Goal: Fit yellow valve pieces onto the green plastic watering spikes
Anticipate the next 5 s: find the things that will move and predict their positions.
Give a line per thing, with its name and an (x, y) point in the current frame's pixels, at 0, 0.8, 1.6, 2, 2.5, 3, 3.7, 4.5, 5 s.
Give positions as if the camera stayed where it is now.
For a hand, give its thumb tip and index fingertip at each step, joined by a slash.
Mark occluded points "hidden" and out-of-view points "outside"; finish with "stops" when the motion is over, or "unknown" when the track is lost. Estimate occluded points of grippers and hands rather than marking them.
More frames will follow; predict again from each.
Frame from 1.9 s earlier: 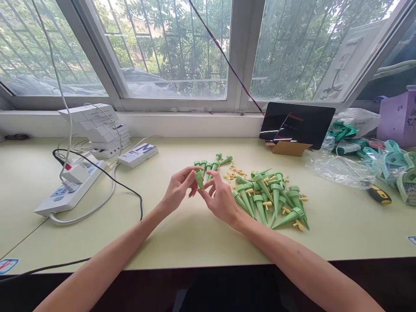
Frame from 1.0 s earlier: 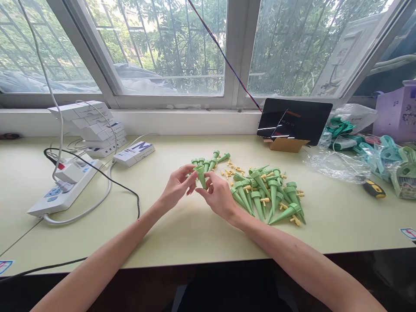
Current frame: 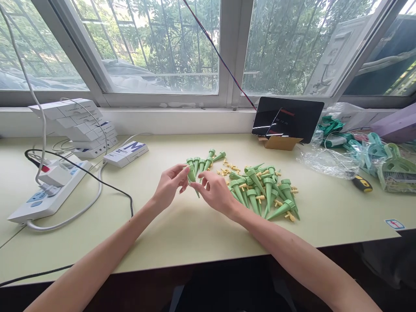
green plastic watering spike: (192, 178) (196, 185) (197, 186) (197, 186) stops
left hand: (190, 169)/(191, 172) (197, 174)/(196, 177) (198, 174)/(196, 178) (198, 175)/(197, 178) (198, 173)/(196, 178) (193, 169)/(193, 176) (191, 169)/(192, 175) (192, 170)/(193, 176) (194, 171)/(195, 175)
right hand: (192, 184)/(197, 181) (226, 173)/(225, 177) (224, 173)/(223, 175) (225, 172)/(222, 172) (219, 165)/(216, 164) (201, 181)/(199, 184) (198, 182)/(203, 186) (204, 175)/(204, 177) (204, 175)/(205, 177)

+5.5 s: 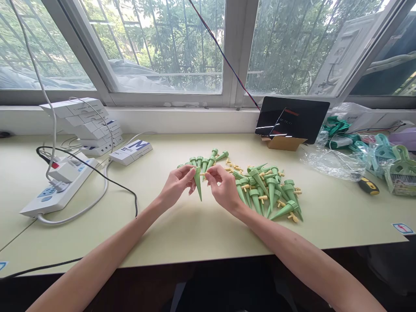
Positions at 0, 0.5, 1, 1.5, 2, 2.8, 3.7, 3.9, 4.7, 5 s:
right hand: (207, 174)/(206, 176) (205, 175)/(204, 177) (205, 177)/(205, 179) (205, 177)/(205, 179) (206, 176)/(207, 179) (206, 176)/(206, 179) (205, 175)/(204, 177) (204, 175)/(205, 177) (205, 174)/(206, 184) (206, 176)/(207, 185)

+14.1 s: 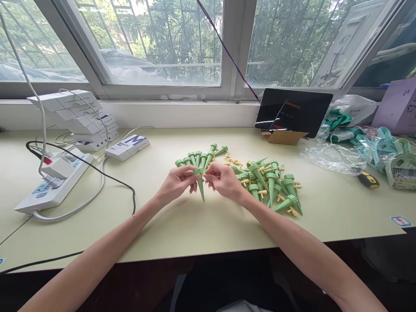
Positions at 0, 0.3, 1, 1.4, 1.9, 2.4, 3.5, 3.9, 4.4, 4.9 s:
green plastic watering spike: (200, 183) (200, 183) (198, 183) (194, 181) (189, 186) (195, 186) (200, 193) stops
yellow valve piece: (205, 177) (205, 177) (204, 177) (201, 175) hidden hidden hidden (206, 187) stops
left hand: (202, 176)/(200, 174) (202, 175)/(201, 174) (201, 173)/(201, 173) (200, 168)/(200, 169) (202, 171)/(200, 184) (203, 173)/(201, 175) (200, 182)/(200, 185) (200, 174)/(198, 181) stops
right hand: (205, 176)/(207, 178) (205, 175)/(208, 178) (204, 175)/(207, 179) (200, 174)/(206, 180) (197, 176)/(204, 184) (201, 177)/(204, 184) (202, 183)/(204, 188) (206, 172)/(210, 180) (223, 161)/(221, 165) (222, 164)/(221, 169)

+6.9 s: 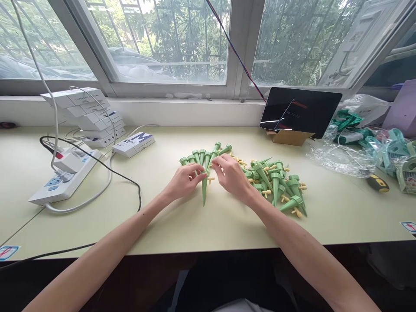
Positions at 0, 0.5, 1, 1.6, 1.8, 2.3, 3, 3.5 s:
yellow valve piece: (211, 179) (208, 172) stops

